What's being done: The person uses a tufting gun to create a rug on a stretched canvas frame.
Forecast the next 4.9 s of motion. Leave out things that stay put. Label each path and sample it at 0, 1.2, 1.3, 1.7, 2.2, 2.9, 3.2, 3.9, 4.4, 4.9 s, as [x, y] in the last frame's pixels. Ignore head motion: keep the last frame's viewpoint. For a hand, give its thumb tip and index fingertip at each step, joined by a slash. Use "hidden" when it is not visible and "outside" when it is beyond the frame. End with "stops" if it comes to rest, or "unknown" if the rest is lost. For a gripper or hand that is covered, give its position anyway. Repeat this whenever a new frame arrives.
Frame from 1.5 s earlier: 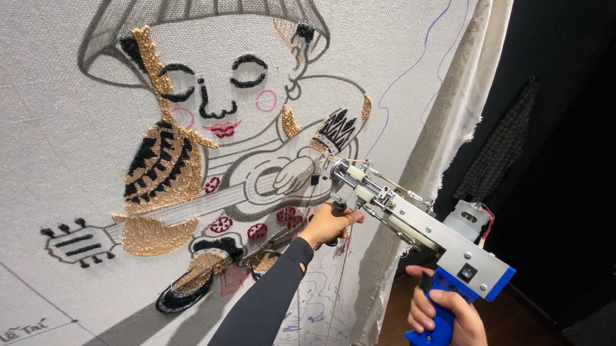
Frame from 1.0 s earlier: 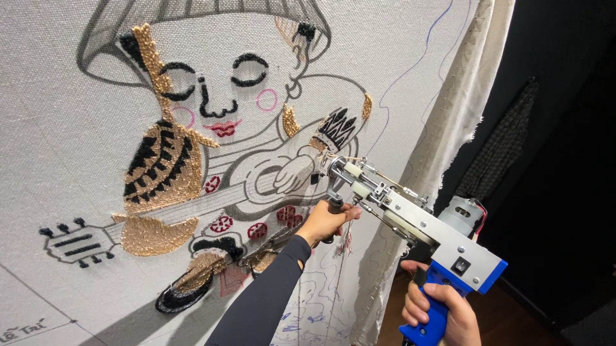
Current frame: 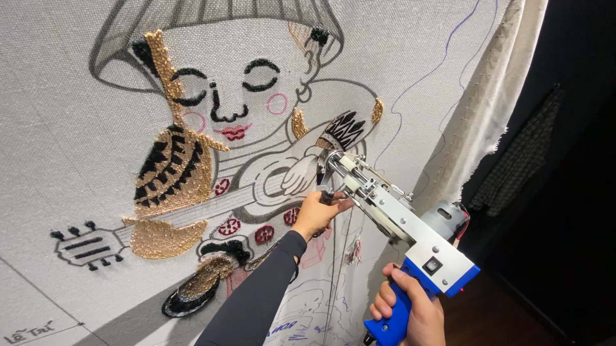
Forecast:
silver and blue tufting gun: [407, 223] [463, 256] [459, 254] [446, 250] stops
beige yarn strand: [340, 264] [363, 280] [365, 282] [354, 283] stops
left hand: [351, 204]/[345, 199] [385, 223]/[388, 226] [383, 225]/[385, 229] [374, 227]/[374, 227] stops
right hand: [398, 271]/[387, 270] [465, 322]/[435, 295] [461, 319]/[431, 294] [446, 313]/[419, 290] stops

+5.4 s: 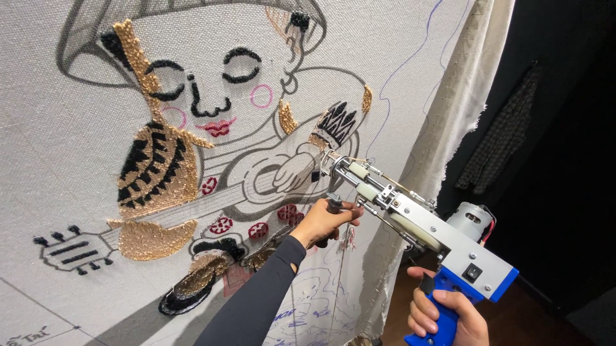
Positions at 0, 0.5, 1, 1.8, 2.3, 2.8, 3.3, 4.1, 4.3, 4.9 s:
silver and blue tufting gun: [433, 231] [431, 228] [430, 229] [433, 231] [425, 225] [401, 209] [396, 205] stops
beige yarn strand: [342, 269] [341, 269] [339, 269] [341, 269] [338, 267] [327, 251] [333, 246] stops
left hand: [357, 212]/[359, 213] [357, 210]/[358, 210] [355, 210]/[354, 210] [354, 213]/[358, 214] [354, 206]/[353, 209] [336, 190]/[338, 194] [329, 186]/[333, 185] [329, 183]/[333, 181] [329, 184]/[331, 182] [330, 179]/[334, 186]
right hand: [439, 292]/[411, 272] [436, 287]/[408, 270] [433, 289]/[406, 269] [440, 292]/[411, 272] [431, 282]/[403, 264] [398, 262]/[376, 247] [391, 253]/[378, 251] [390, 248]/[378, 245] [386, 252]/[372, 244] [386, 253]/[376, 248]

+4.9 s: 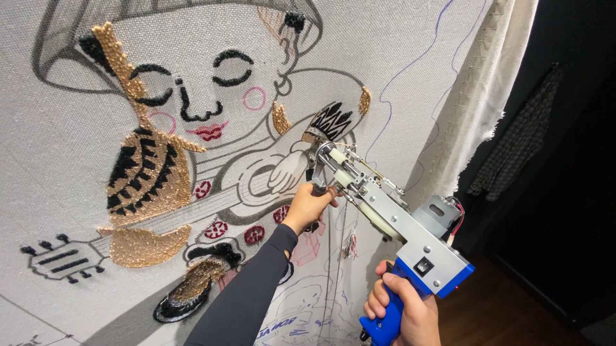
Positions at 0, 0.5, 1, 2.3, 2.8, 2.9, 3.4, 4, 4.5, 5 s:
silver and blue tufting gun: [398, 223] [404, 225] [426, 241] [457, 261] [450, 262] [450, 262] [450, 261] [449, 259] [440, 255] [436, 254]
beige yarn strand: [338, 261] [341, 262] [349, 275] [375, 173] [367, 175] [368, 174] [369, 172] [363, 169] [355, 168] [352, 171]
left hand: [333, 191]/[337, 197] [337, 190]/[336, 200] [357, 209]/[351, 188] [325, 169]/[320, 169] [327, 162]/[322, 162] [326, 163]/[321, 164] [331, 163]/[326, 162] [326, 174]/[322, 175] [365, 227]/[360, 212] [366, 225]/[358, 224]
right hand: [389, 276]/[379, 269] [393, 279]/[382, 271] [427, 302]/[402, 280] [465, 331]/[434, 303] [459, 330]/[428, 303] [459, 329]/[427, 302] [458, 328]/[428, 301] [457, 328]/[426, 299] [448, 324]/[418, 298] [445, 324]/[415, 297]

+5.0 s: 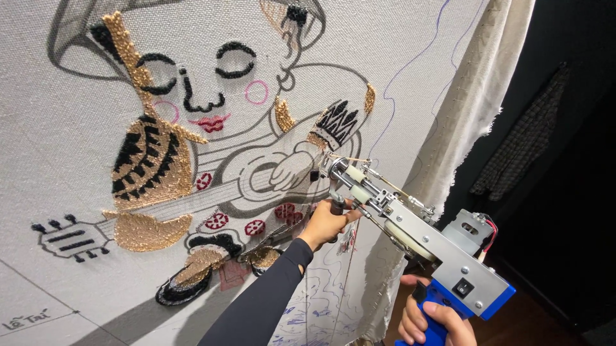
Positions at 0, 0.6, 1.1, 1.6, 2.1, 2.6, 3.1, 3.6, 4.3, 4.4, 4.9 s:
silver and blue tufting gun: [427, 241] [410, 230] [400, 223] [401, 218] [427, 231] [424, 250] [311, 254] [292, 264] [290, 266] [291, 267] [294, 270]
beige yarn strand: [348, 160] [343, 259] [337, 248] [341, 241] [351, 143] [316, 171] [205, 242] [186, 251] [189, 257] stops
left hand: [361, 212]/[354, 212] [352, 202]/[352, 199] [346, 192]/[348, 191] [348, 187]/[344, 187] [364, 194]/[363, 195] [338, 219]/[337, 220] [254, 274]/[252, 277] [238, 281]/[240, 282] [241, 285]/[239, 280] stops
right hand: [431, 306]/[405, 281] [408, 292]/[389, 267] [388, 271]/[379, 264] [391, 267]/[383, 261] [428, 286]/[406, 264] [484, 299]/[424, 274] [338, 165]/[334, 168] [324, 174]/[327, 178] [333, 165]/[334, 165] [335, 157]/[340, 153] [338, 149]/[340, 148]

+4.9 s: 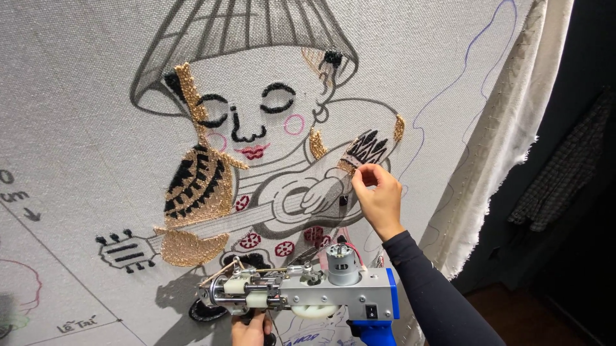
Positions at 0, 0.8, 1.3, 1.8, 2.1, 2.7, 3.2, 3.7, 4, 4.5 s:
silver and blue tufting gun: [314, 292] [314, 300] [311, 298] [324, 293] [373, 279] [472, 273] [468, 268] [467, 269] [468, 266] [462, 258]
beige yarn strand: [218, 273] [216, 279] [215, 278] [228, 268] [279, 234] [378, 185] [383, 184] stops
left hand: [263, 304]/[260, 299] [261, 310]/[259, 304] [259, 310]/[258, 304] [269, 300]/[269, 301] [311, 273]/[310, 278] [390, 236]/[394, 235] [395, 234]/[397, 234] [394, 233]/[397, 235] [395, 232]/[397, 234] [394, 229]/[394, 226]
right hand: [357, 173]/[359, 172] [345, 178]/[350, 179] [341, 198]/[348, 198] [364, 247]/[356, 265] [443, 330]/[393, 314] [474, 324]/[470, 317] [472, 316]/[469, 309] [470, 314]/[468, 307] [470, 312]/[469, 307] [466, 302]/[464, 299]

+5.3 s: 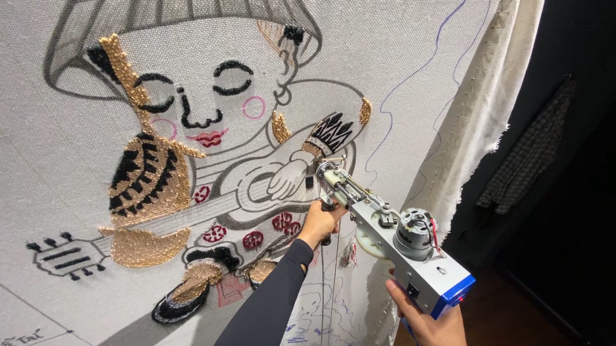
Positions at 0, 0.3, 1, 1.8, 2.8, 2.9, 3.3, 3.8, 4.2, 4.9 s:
silver and blue tufting gun: [389, 238] [390, 239] [387, 238] [388, 236] [454, 289] [449, 299] [409, 284] [235, 259] [284, 270] [337, 263]
beige yarn strand: [334, 264] [335, 263] [335, 266] [338, 266] [358, 193] [351, 203] [331, 324] [392, 310] [499, 345] [443, 335]
left hand: [348, 206]/[347, 210] [347, 207]/[346, 212] [347, 204]/[345, 211] [345, 201]/[343, 210] [373, 248]/[375, 256] [367, 256]/[369, 262] [317, 257]/[320, 259] [185, 276]/[185, 278] [225, 273]/[227, 274] [271, 263]/[272, 265]
right hand: [391, 289]/[398, 274] [393, 302]/[389, 284] [389, 295]/[397, 276] [395, 303]/[385, 290] [474, 340]/[449, 315] unknown

